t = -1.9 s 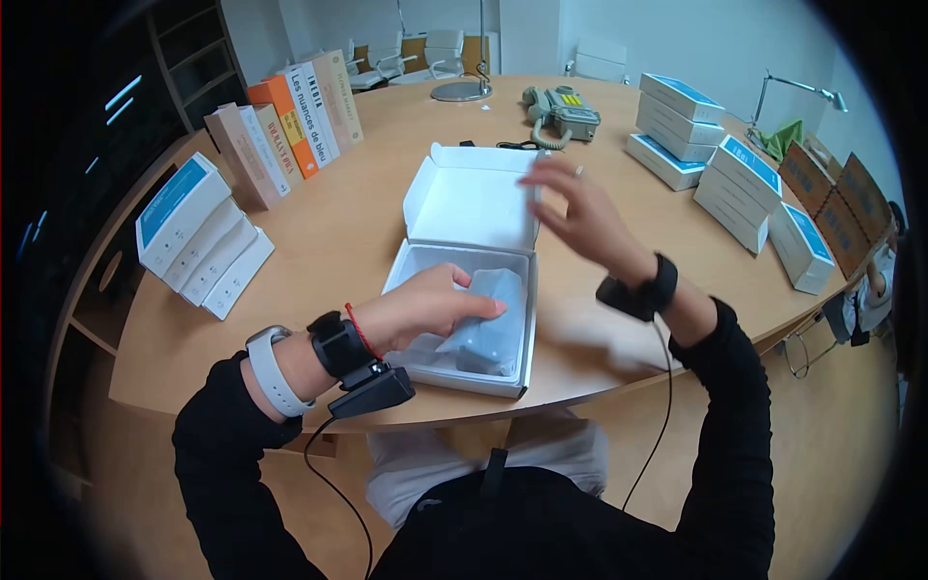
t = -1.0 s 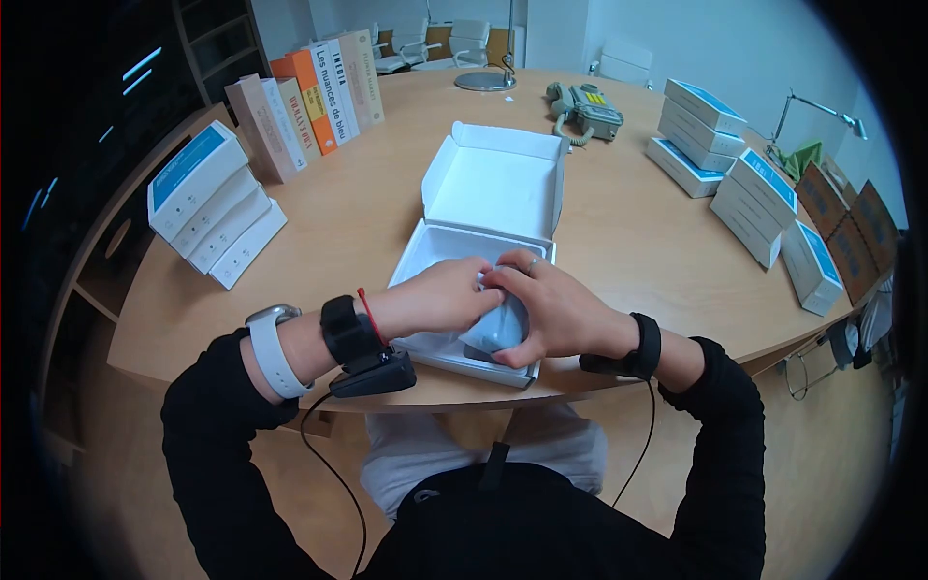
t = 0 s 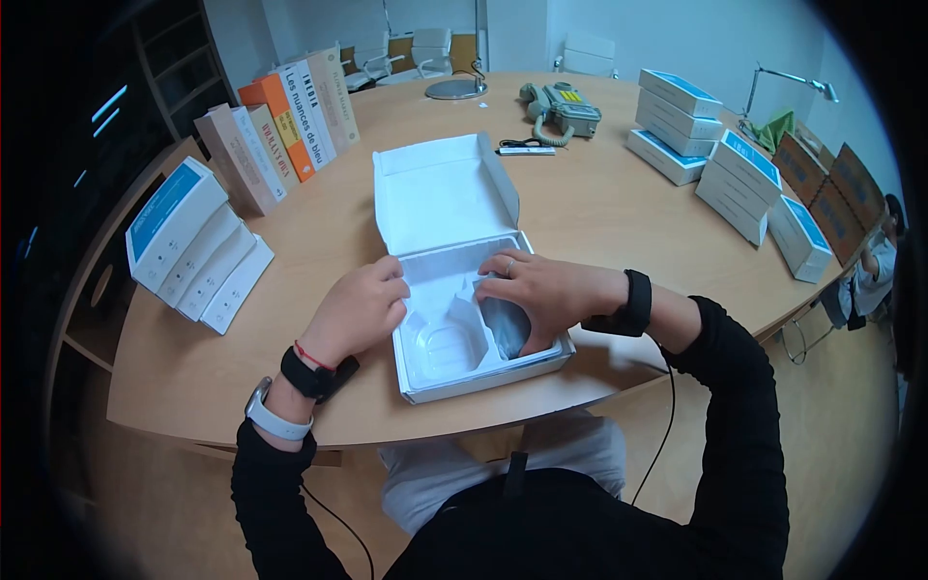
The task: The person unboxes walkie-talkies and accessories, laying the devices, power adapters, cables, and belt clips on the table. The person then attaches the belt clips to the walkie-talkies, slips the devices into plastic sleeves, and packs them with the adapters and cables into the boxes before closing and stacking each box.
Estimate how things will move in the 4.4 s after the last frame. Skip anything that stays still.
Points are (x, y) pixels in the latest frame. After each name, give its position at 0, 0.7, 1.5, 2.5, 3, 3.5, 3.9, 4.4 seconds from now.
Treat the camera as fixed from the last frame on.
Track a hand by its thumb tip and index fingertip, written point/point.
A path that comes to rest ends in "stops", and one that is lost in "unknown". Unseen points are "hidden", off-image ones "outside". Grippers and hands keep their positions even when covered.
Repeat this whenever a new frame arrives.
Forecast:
left hand: (392, 300)/(400, 299) (391, 295)/(397, 293) (391, 296)/(397, 294) (425, 290)/(425, 289) (422, 292)/(417, 293) (284, 324)/(278, 318) (292, 349)/(294, 332) (388, 231)/(373, 188)
right hand: (522, 350)/(482, 298) (455, 264)/(450, 249) (430, 296)/(430, 290) (596, 349)/(547, 302) (571, 365)/(507, 335) (564, 369)/(499, 341) (564, 364)/(504, 339) (583, 281)/(537, 235)

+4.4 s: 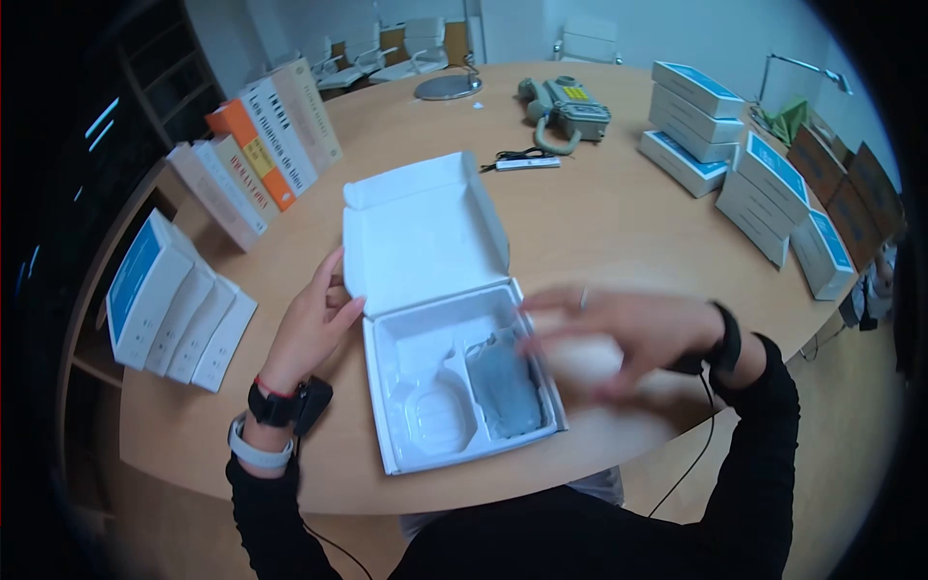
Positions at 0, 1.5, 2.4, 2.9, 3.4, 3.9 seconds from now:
white and blue cardboard box: (450, 331) (424, 329) (414, 345) (406, 339) stops
black cable bundle with white packet: (523, 159) (507, 178) (374, 354) (370, 357) (376, 353) (376, 353)
black power adapter: (460, 161) (460, 161) (460, 161) (460, 161) (460, 161) (447, 146)
left hand: (362, 302)/(342, 248) (336, 322)/(334, 318) (332, 326)/(330, 319) (329, 325)/(325, 316) (332, 320)/(327, 316) (330, 313)/(326, 312)
right hand: (586, 377)/(532, 328) (521, 181)/(516, 171) (411, 343)/(404, 328) (421, 336)/(418, 328) (470, 154)/(479, 158) (449, 154)/(456, 151)

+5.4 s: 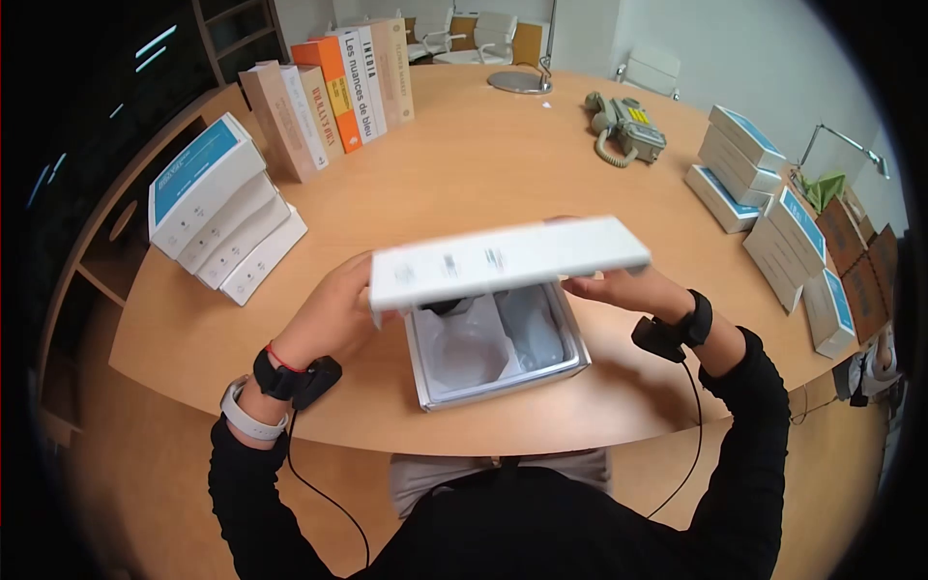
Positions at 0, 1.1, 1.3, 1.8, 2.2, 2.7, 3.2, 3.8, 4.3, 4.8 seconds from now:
white and blue cardboard box: (496, 312) (507, 314) (488, 218) (464, 173) (463, 169) (453, 191) (460, 207) (153, 473) (34, 337) (42, 202)
left hand: (391, 305)/(407, 252) (404, 368)/(418, 295) (375, 252)/(385, 187) (399, 161)/(389, 137) (403, 159)/(382, 125) (405, 191)/(397, 152) (454, 203)/(482, 138) (217, 492)/(180, 418) (86, 347)/(48, 315) (106, 237)/(80, 190)
right hand: (565, 283)/(553, 231) (570, 336)/(571, 280) (558, 192)/(546, 182) (522, 141)/(522, 122) (522, 143)/(519, 116) (510, 180)/(520, 141) (517, 176)/(526, 146) (567, 204)/(551, 154) (523, 211)/(518, 176) (516, 215)/(509, 183)

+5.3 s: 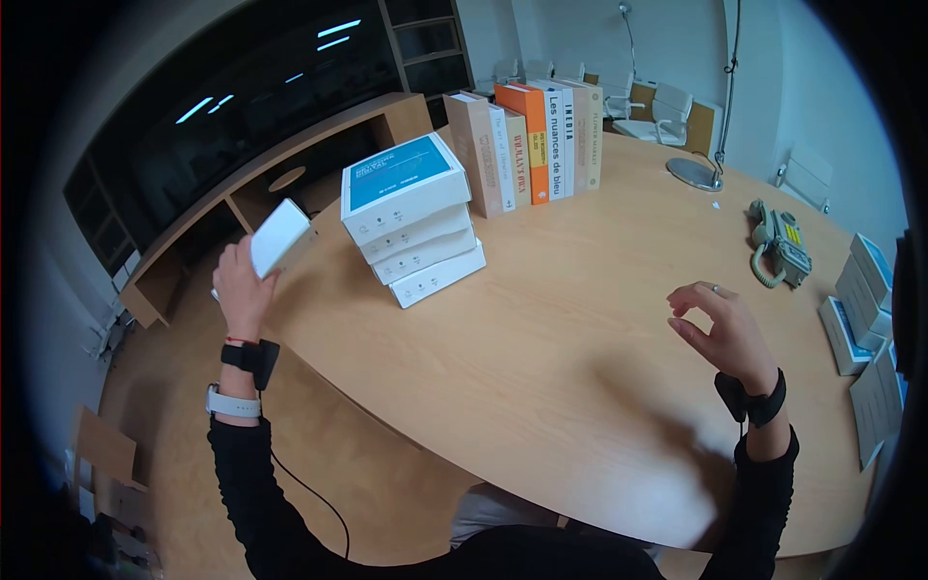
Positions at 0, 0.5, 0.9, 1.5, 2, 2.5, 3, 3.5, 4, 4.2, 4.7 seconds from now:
white and blue cardboard box: (271, 244) (331, 283) (337, 286) (343, 295) stops
white and blue cardboard box: (403, 186) (403, 186) (403, 186) (403, 186) (405, 182) (410, 192) (543, 255) (615, 404) (629, 405) (624, 370) (616, 364)
left hand: (273, 271)/(254, 237) (336, 317)/(331, 280) (357, 330)/(345, 287) (348, 302)/(346, 264) (394, 233)/(386, 182) (394, 242)/(402, 190) (491, 303)/(528, 267) (580, 461)/(616, 437) (604, 355)/(626, 332) (602, 226)/(624, 179) (576, 286)/(583, 287)
right hand: (676, 322)/(678, 303) (668, 323)/(669, 310) (662, 334)/(663, 318) (660, 355)/(661, 329) (665, 368)/(663, 333) (665, 371)/(661, 335) (710, 307)/(714, 292) (721, 321)/(729, 306) (743, 323)/(744, 293) (779, 308)/(786, 276) (664, 427)/(666, 411)

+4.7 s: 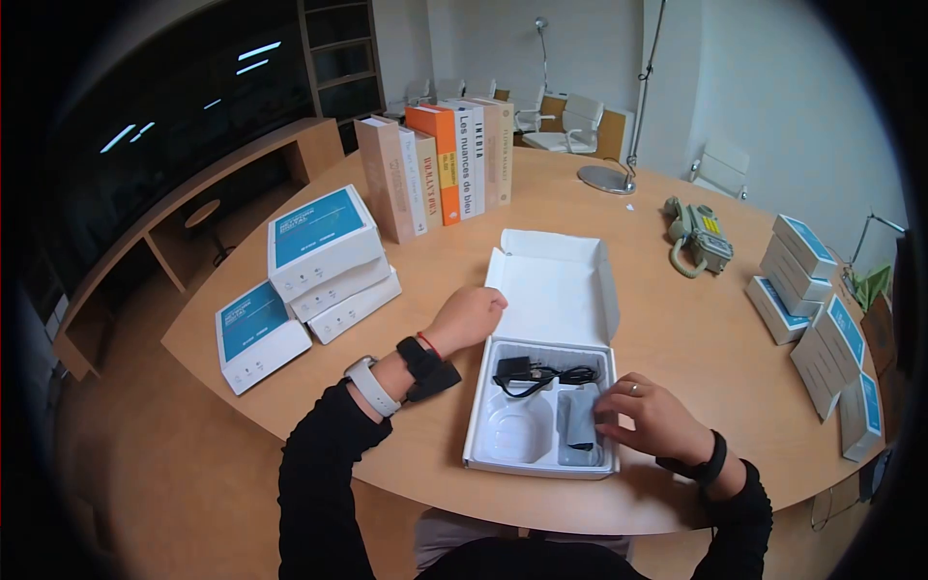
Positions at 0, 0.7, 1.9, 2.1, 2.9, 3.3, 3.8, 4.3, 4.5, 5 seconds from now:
white and blue cardboard box: (545, 374) (565, 398) stops
walkie-talkie in plastic sleeve: (579, 425) (600, 454) (595, 466) (595, 465) (600, 453) (692, 384) (673, 437) stops
black cable bundle with white packet: (551, 378) (551, 378) (591, 395) (597, 396) (583, 400) (589, 386) (664, 323) (695, 336) (694, 326) (679, 271)
black power adapter: (513, 368) (513, 368) hidden hidden hidden hidden hidden hidden hidden (668, 275)
left hand: (495, 304)/(502, 304) (514, 338)/(507, 339) (542, 417)/(556, 392) (547, 417)/(571, 391) (550, 409)/(556, 401) (552, 406)/(571, 383) (615, 333)/(645, 310) (681, 328)/(688, 328) (684, 318)/(695, 317) (662, 269)/(670, 261)
right hand: (605, 428)/(604, 413) (567, 491)/(556, 446) (607, 485)/(574, 419) (605, 485)/(570, 425) (617, 473)/(579, 423) (725, 404)/(695, 328) (676, 460)/(673, 409) (701, 340)/(692, 314) (701, 335)/(691, 316) (686, 280)/(687, 278)

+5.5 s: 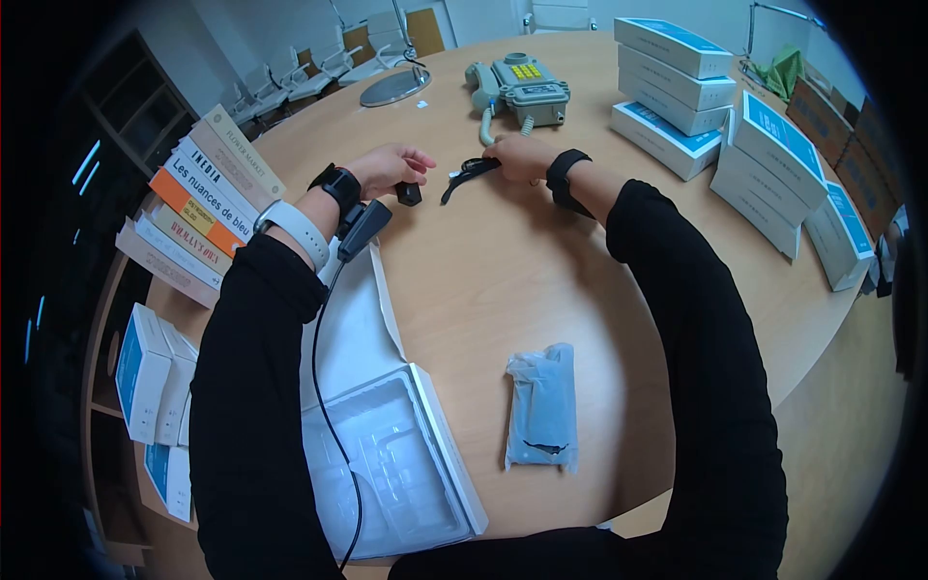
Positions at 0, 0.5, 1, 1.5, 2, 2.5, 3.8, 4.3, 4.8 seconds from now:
white and blue cardboard box: (377, 420) (377, 420) (377, 420) (377, 420) (377, 420) (377, 420) (377, 420) (362, 419) (362, 452)
black cable bundle with white packet: (474, 170) (443, 191) stops
black power adapter: (409, 193) (418, 181) (425, 188) (413, 180) (406, 191) (404, 188) (350, 225) stops
left hand: (423, 178)/(433, 164) (425, 159)/(438, 141) (354, 151)/(359, 130) (223, 355)/(228, 348) (258, 368)/(260, 361) (257, 374)/(259, 367) (235, 376)/(250, 370) (248, 384)/(254, 342) (278, 477)/(257, 434)
right hand: (503, 166)/(489, 162) (416, 165)/(425, 170) (427, 177)/(427, 174) (412, 165)/(413, 164) (412, 188)/(432, 179) (418, 184)/(410, 182) (432, 236)/(420, 221) (345, 308)/(353, 317) (405, 471)/(395, 423)

